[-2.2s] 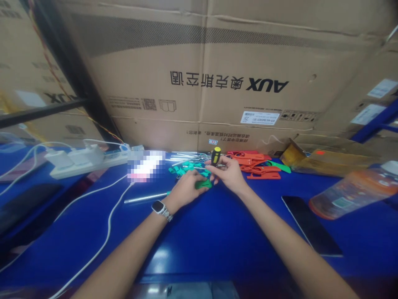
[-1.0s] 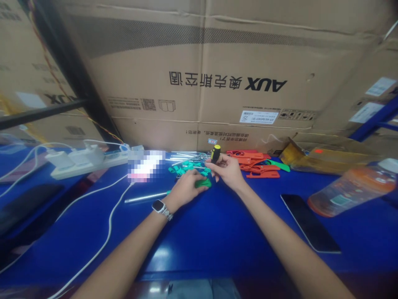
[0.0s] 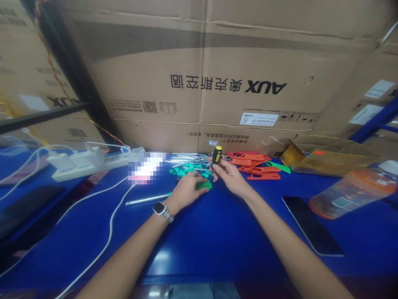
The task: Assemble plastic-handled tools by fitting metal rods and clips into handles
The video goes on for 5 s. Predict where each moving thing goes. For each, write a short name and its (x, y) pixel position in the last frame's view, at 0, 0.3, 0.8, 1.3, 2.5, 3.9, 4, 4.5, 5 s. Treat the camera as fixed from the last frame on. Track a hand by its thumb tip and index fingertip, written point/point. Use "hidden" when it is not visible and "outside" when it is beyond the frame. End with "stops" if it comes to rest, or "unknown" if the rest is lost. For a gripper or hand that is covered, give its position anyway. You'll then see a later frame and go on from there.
yellow and black screwdriver: (215, 161) (217, 160) (219, 161) (216, 163) (217, 163) (260, 206) stops
green-handled tool with metal rod: (178, 193) (177, 193) (178, 193) (177, 192) (178, 193) (206, 174) (205, 168) (228, 161) (225, 151)
left hand: (209, 189)/(208, 182) (209, 190)/(209, 183) (209, 190)/(209, 182) (209, 190)/(209, 182) (209, 190)/(209, 183) (215, 182)/(219, 171) (209, 174)/(212, 165) (214, 161)/(213, 159) (203, 148)/(207, 147)
right hand: (213, 165)/(209, 166) (206, 163)/(217, 164) (207, 164)/(216, 164) (207, 168)/(213, 166) (207, 166)/(216, 167) (224, 185)/(219, 176) (233, 181)/(229, 172) (245, 166)/(238, 155) (240, 159)/(236, 151)

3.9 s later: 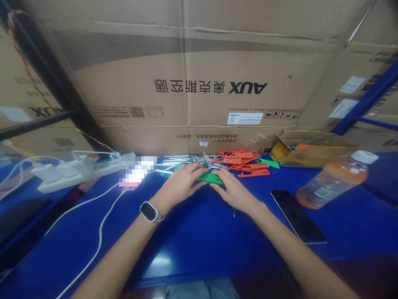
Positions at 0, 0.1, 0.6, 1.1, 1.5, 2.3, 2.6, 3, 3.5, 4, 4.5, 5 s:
yellow and black screwdriver: (234, 204) (234, 204) (234, 204) (234, 204) (234, 204) (234, 204) (234, 204) (234, 204) (234, 204) (234, 204) (231, 193) (228, 182)
green-handled tool with metal rod: (194, 175) (193, 170) (215, 161) (213, 152) (194, 147) (194, 144) (188, 152) (185, 155) stops
left hand: (204, 182)/(209, 171) (198, 175)/(201, 166) (204, 162)/(203, 160) (193, 150)/(197, 148) (184, 155)/(182, 155) (199, 158)/(198, 158) (194, 164)/(198, 163) (191, 165)/(198, 164) (185, 163)/(192, 161) (188, 182)/(189, 180) (224, 194)/(222, 196) (221, 189)/(221, 193)
right hand: (213, 185)/(208, 177) (221, 180)/(217, 171) (234, 165)/(227, 154) (230, 158)/(225, 150) (210, 151)/(205, 146) (209, 148)/(203, 143) (204, 152)/(197, 148) (201, 156)/(193, 154) (206, 163)/(203, 161) (201, 182)/(198, 174) (241, 193)/(242, 188) (229, 197)/(225, 190)

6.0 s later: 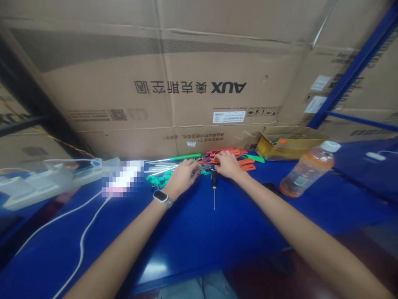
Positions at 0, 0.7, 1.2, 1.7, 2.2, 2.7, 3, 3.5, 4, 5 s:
red plastic handle shell: (221, 164) (219, 165) (207, 178) (198, 182) (198, 182) (185, 192) (189, 184) (196, 166) hidden hidden
red plastic handle shell: hidden (220, 153) (217, 153) (207, 160) (196, 175) (182, 202) (183, 202) (183, 201) stops
silver metal rod with wire: hidden hidden hidden hidden hidden hidden hidden hidden (168, 164) (144, 144)
left hand: (197, 171)/(199, 171) (209, 174)/(205, 170) (202, 182)/(200, 173) (194, 172)/(193, 156) (176, 175)/(181, 170) (179, 207)/(178, 201) (179, 201)/(179, 197) (185, 202)/(182, 194) (182, 195)/(179, 189) (156, 141)/(161, 146)
right hand: (217, 165)/(215, 160) (229, 167)/(222, 157) (222, 154)/(219, 156) (204, 163)/(193, 161) (201, 180)/(194, 175) (197, 195)/(186, 183) (202, 182)/(198, 180) (205, 171)/(204, 167) (177, 164)/(180, 164) (160, 152)/(164, 153)

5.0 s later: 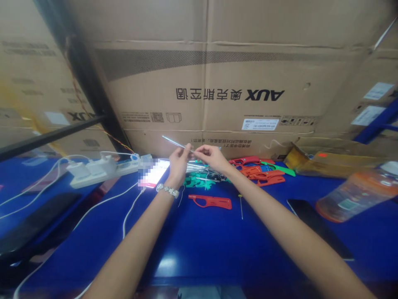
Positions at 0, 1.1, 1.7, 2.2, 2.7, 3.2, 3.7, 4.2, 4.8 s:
silver metal rod with wire: (178, 145) (175, 156) (177, 157) (184, 159) (185, 159) (186, 161) (187, 155) (191, 156) (192, 156)
small clear plastic cartridge: hidden (214, 167) (215, 169) (218, 169) (219, 169) (219, 169) (220, 169) (220, 170) (218, 174)
left hand: (190, 143)/(192, 148) (202, 157)/(198, 158) (193, 153)/(199, 158) (197, 155)/(206, 160) (199, 157)/(207, 160) (200, 157)/(203, 168) (197, 156)/(198, 158) (203, 158)/(203, 158) (202, 158)/(199, 164)
right hand: (193, 154)/(195, 155) (208, 168)/(205, 158) (210, 165)/(210, 162) (208, 167)/(206, 163) (207, 166)/(206, 161) (209, 162)/(209, 167) (209, 166)/(207, 166) (209, 166)/(206, 163) (206, 170)/(205, 171)

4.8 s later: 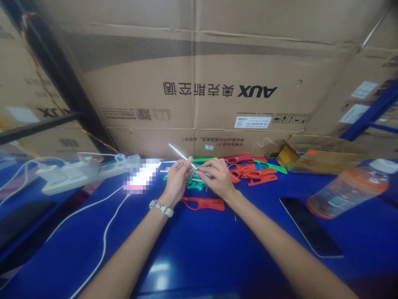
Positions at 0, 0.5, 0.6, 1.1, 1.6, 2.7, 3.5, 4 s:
left hand: (192, 158)/(190, 165) (193, 157)/(190, 167) (192, 156)/(190, 166) (190, 157)/(187, 154) (190, 157)/(189, 153) (188, 157)/(187, 153) (193, 158)/(189, 158) (195, 159)/(192, 160)

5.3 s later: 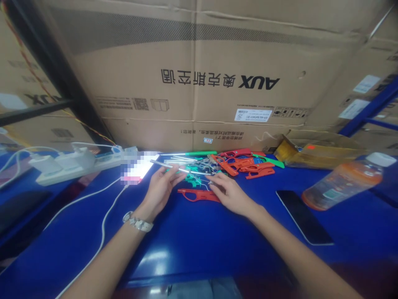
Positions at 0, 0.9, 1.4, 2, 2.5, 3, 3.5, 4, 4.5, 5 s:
silver metal rod with wire: (170, 167) (173, 171) (167, 170) (175, 177) (180, 178) (181, 179) (185, 184) stops
left hand: (181, 165)/(179, 167) (181, 170)/(178, 169) (178, 166)/(175, 168) (181, 174)/(179, 174) (183, 176)/(179, 179) (183, 172)/(182, 176) (186, 164)/(188, 162) (191, 159)/(191, 159) (189, 156)/(192, 156) (196, 167)/(198, 167)
right hand: (211, 186)/(204, 177) (208, 196)/(202, 193) (209, 186)/(203, 182) (213, 175)/(208, 176) (205, 174)/(205, 175) (206, 165)/(204, 166) (213, 168)/(211, 170) (216, 176)/(214, 177) (222, 168)/(221, 171) (213, 162)/(216, 160)

